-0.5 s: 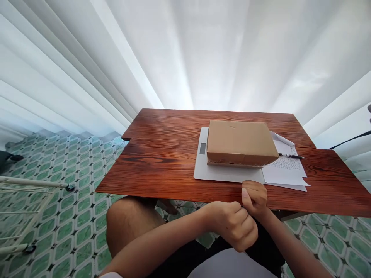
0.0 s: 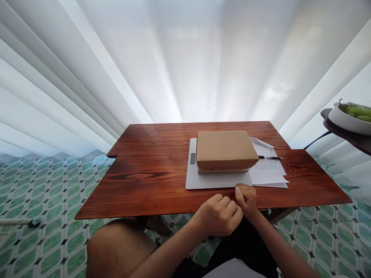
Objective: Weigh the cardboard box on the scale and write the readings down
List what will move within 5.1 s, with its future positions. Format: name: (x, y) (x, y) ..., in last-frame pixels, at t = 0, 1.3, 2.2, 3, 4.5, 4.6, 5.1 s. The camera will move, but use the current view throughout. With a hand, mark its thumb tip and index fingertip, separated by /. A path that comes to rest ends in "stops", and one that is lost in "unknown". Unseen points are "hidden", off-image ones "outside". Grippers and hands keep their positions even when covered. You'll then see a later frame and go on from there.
brown cardboard box: (225, 151) (226, 150) (226, 149) (211, 143) (154, 154) stops
left hand: (235, 209)/(232, 215) (199, 157)/(193, 147) (200, 157)/(198, 149) (180, 153)/(179, 142) (108, 159)/(117, 147) (109, 159)/(118, 147) (118, 160)/(117, 160)
right hand: (237, 187)/(244, 203) (260, 158)/(258, 149) (256, 157)/(252, 152) (244, 149)/(239, 143) (183, 156)/(181, 158) (182, 156)/(180, 159) (179, 161)/(177, 163)

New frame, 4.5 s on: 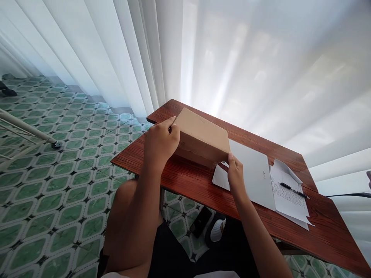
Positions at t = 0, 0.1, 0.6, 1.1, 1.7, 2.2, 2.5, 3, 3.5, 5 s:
brown cardboard box: (201, 137) (201, 136) (198, 138) (194, 141) (223, 148) stops
black pen: (293, 190) (293, 190) (293, 190) (293, 190) (293, 190) (293, 190) (293, 190) (293, 190) (289, 188) (331, 216)
left hand: (172, 124)/(176, 117) (172, 125)/(177, 117) (175, 129)/(168, 127) (168, 137)/(164, 137) (204, 137)/(212, 120) (261, 202)/(270, 196) (263, 219)/(268, 217) (249, 222)/(253, 229) (294, 239)/(301, 233) (299, 238)/(302, 222)
right hand: (230, 152)/(220, 152) (230, 152)/(220, 153) (224, 154)/(215, 154) (218, 158)/(214, 152) (225, 164)/(219, 157) (250, 196)/(247, 202) (271, 211)/(269, 225) (301, 208)/(296, 213) (299, 195)/(298, 188) (305, 198)/(308, 208)

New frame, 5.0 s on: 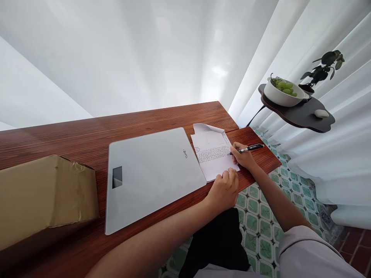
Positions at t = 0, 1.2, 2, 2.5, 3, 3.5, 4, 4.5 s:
black pen: (249, 149) (248, 148) (248, 148) (248, 148) (247, 147) (237, 151) (223, 143) (226, 146)
right hand: (229, 147)/(235, 154) (230, 147)/(235, 154) (231, 147)/(235, 153) (231, 147)/(236, 153) (230, 147)/(236, 154) (232, 142)/(235, 139) (230, 144)/(230, 139) (233, 141)/(233, 141)

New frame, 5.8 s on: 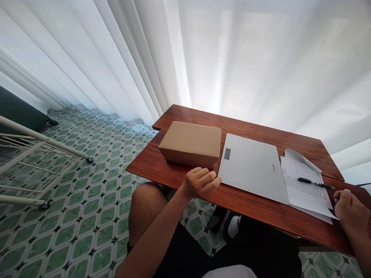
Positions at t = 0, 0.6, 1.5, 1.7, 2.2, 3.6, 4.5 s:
brown cardboard box: (192, 144) (192, 144) (192, 144) (192, 144) (192, 144) (209, 138) (271, 143)
left hand: (214, 180)/(219, 180) (186, 167)/(193, 166) (164, 146)/(159, 138) (164, 145)/(157, 140) (163, 146)/(163, 142) (175, 149)/(176, 135) (228, 146)/(233, 134)

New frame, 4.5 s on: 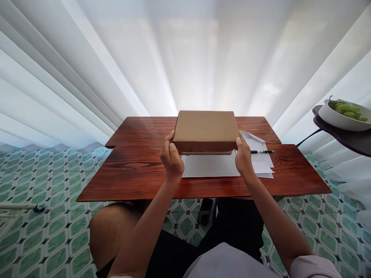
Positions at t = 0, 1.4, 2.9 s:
brown cardboard box: (206, 131) (216, 143) (214, 146)
left hand: (170, 144)/(174, 132) (178, 150)/(187, 144) (214, 253)/(219, 250)
right hand: (239, 138)/(234, 126) (246, 146)/(238, 137) (187, 224)/(197, 222)

